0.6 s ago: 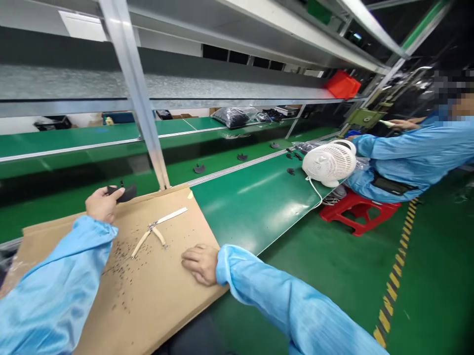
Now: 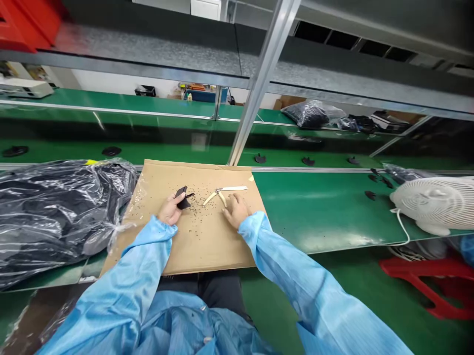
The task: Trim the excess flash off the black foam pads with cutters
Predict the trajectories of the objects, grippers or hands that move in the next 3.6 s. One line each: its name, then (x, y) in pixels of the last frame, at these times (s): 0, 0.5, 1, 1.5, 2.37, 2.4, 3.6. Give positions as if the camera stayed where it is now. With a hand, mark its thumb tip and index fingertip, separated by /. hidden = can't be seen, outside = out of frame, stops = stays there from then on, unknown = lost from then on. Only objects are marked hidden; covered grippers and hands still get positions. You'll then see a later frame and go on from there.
cream-handled cutters: (217, 195) (215, 196) (209, 197) (200, 202) (203, 200) (203, 201) (195, 208)
curved black pad with stem: (183, 197) (180, 194) (179, 192) (179, 193) (178, 189) (178, 189) (185, 198)
right hand: (225, 210)/(229, 196) (207, 199)/(218, 190) (207, 207)/(209, 188) (200, 203)/(198, 198) (201, 199)/(201, 197) (201, 199)/(201, 197) (197, 209)/(192, 202)

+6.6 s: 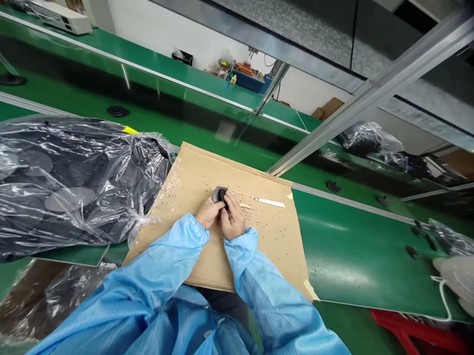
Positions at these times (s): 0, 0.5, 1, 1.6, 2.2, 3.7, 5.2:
cream-handled cutters: (244, 206) (244, 206) (244, 206) (244, 206) (233, 209) (238, 210) (242, 208)
curved black pad with stem: (223, 195) (230, 198) (231, 204) (234, 207) (229, 196) (230, 139) (208, 141)
flat dark round pad: (217, 194) (223, 203) (224, 210) (227, 212) (220, 199) hidden hidden
left hand: (229, 203)/(231, 195) (233, 201)/(230, 198) (233, 206)/(230, 199) (234, 209)/(233, 200) (221, 195)/(226, 195) (224, 153)/(222, 138) (238, 206)/(240, 205)
right hand: (227, 207)/(223, 195) (234, 203)/(238, 198) (233, 201)/(233, 207) (236, 205)/(236, 219) (230, 214)/(237, 201) stops

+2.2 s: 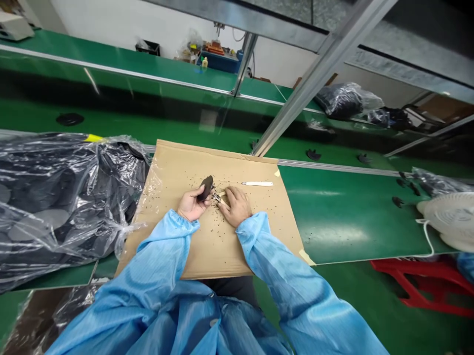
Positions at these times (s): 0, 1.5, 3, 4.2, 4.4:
curved black pad with stem: (206, 187) (203, 127) (173, 134) stops
left hand: (205, 187)/(209, 186) (200, 144)/(195, 128) (224, 195)/(226, 193) (225, 193)/(224, 194) (224, 190)/(223, 194)

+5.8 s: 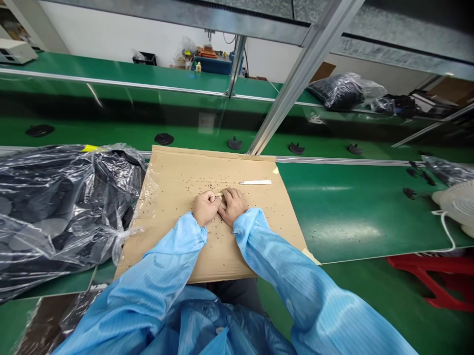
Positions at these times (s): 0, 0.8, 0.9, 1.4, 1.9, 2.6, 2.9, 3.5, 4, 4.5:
left hand: (220, 198)/(210, 204) (219, 198)/(210, 204) (219, 198)/(210, 204) (220, 197)/(210, 204) (221, 197)/(211, 204) (220, 197)/(210, 204) (220, 198)/(211, 204) (220, 197)/(211, 204) (214, 192)/(206, 200) (209, 186)/(203, 197)
right hand: (218, 201)/(221, 191) (218, 202)/(221, 191) (218, 202)/(221, 191) (218, 201)/(221, 191) (218, 201)/(221, 192) (218, 201)/(221, 191) (218, 202)/(221, 191) (219, 202)/(221, 191) (217, 203)/(221, 192) (217, 156)/(219, 155)

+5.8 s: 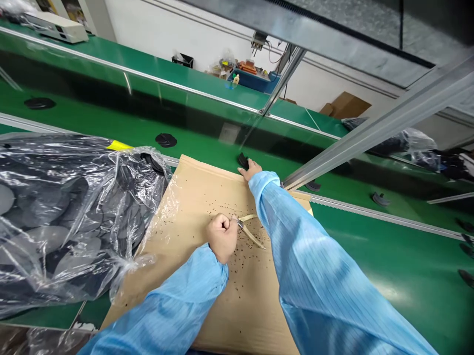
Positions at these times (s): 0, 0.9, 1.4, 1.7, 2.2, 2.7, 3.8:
cream-handled cutters: (245, 226) (245, 226) (245, 226) (245, 226) (242, 224) (256, 223) (263, 223)
curved black pad with stem: (243, 162) (240, 159) (227, 191) (229, 202) stops
left hand: (233, 217)/(224, 231) (233, 218)/(224, 230) (221, 206)/(218, 202) (217, 207)/(218, 201) (232, 211)/(227, 209) (235, 215)/(232, 211) (235, 212)/(227, 207)
right hand: (239, 168)/(247, 160) (235, 164)/(240, 161) (226, 208)/(229, 201) (236, 232)/(245, 211) (243, 230)/(247, 214) (255, 232)/(258, 214) (261, 229)/(259, 217)

